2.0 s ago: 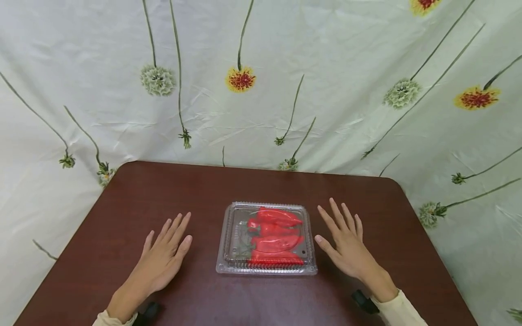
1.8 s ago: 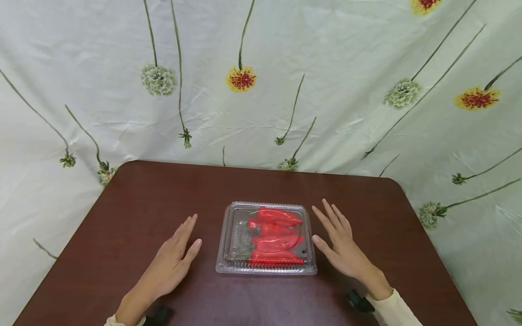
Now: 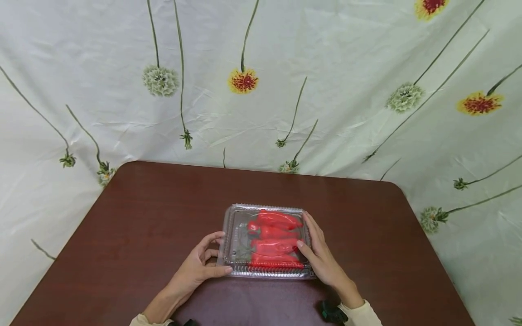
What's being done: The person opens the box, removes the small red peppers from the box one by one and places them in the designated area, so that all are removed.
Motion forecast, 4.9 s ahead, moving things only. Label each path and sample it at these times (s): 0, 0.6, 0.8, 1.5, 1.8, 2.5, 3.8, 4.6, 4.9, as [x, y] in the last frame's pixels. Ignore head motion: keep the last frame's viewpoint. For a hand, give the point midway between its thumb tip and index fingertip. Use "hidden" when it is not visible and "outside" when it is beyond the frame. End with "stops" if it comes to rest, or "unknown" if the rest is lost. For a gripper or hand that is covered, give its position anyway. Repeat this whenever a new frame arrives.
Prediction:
left hand: [218, 248] [221, 254] [221, 255] [220, 261] [220, 262] [219, 264] [215, 269] [219, 259] [220, 257]
right hand: [290, 227] [289, 227] [289, 227] [289, 227] [288, 227] [288, 226] [304, 246] stops

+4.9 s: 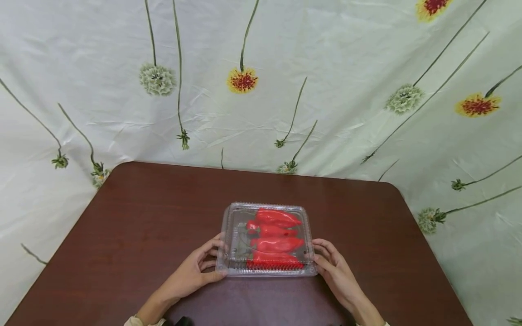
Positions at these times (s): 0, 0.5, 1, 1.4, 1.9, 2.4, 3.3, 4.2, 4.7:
left hand: [219, 260] [222, 252] [224, 248] [224, 248] [225, 248] [225, 249] [224, 247] [225, 245] [225, 241]
right hand: [302, 247] [301, 248] [299, 250] [294, 257] [294, 259] [295, 267] [297, 269] [295, 262] [289, 247]

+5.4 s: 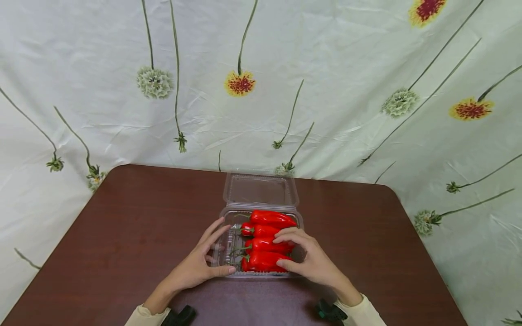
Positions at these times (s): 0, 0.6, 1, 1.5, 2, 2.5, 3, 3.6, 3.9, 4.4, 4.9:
small red pepper: [270, 262] [270, 262] [269, 260] [269, 260] [269, 261] [269, 260] [270, 257] [276, 248] [283, 241] [293, 238] [315, 221]
right hand: [265, 251] [253, 257] [249, 258] [248, 261] [249, 261] [249, 260] [251, 258] [257, 244] [262, 238] [272, 229] [298, 210]

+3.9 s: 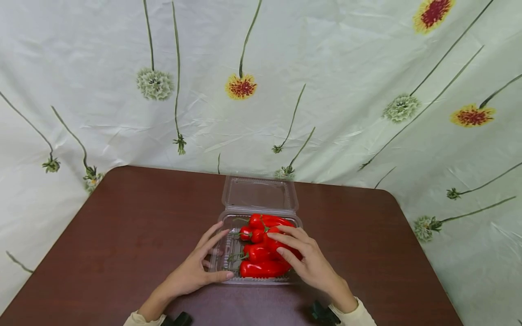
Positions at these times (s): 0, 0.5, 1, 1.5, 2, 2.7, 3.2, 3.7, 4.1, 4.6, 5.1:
small red pepper: [283, 246] [293, 243] [315, 225] [319, 219] stops
right hand: [262, 243] [272, 233] [298, 215] [304, 207] [305, 211] [305, 216] [305, 216] [308, 215] stops

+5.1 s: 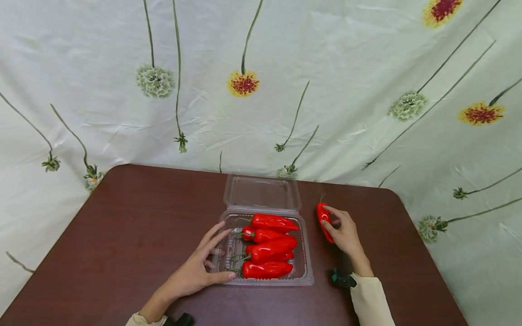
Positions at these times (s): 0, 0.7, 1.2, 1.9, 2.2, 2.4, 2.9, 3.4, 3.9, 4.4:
right hand: [313, 214] [315, 211] [303, 214] [264, 247] [260, 251] [258, 252] [258, 251] [258, 252] [258, 249] [261, 249]

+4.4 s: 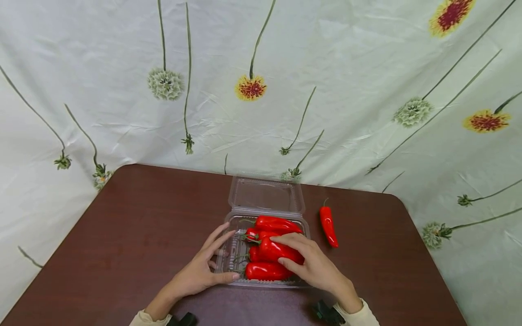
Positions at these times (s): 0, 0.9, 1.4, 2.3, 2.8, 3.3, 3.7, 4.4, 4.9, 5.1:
small red pepper: [281, 252] [299, 232] [321, 220] [345, 218] [345, 223] [343, 224] stops
right hand: [265, 250] [282, 225] [305, 212] [331, 210] [332, 214] [329, 217] [328, 218] [332, 216] [328, 210] [322, 212]

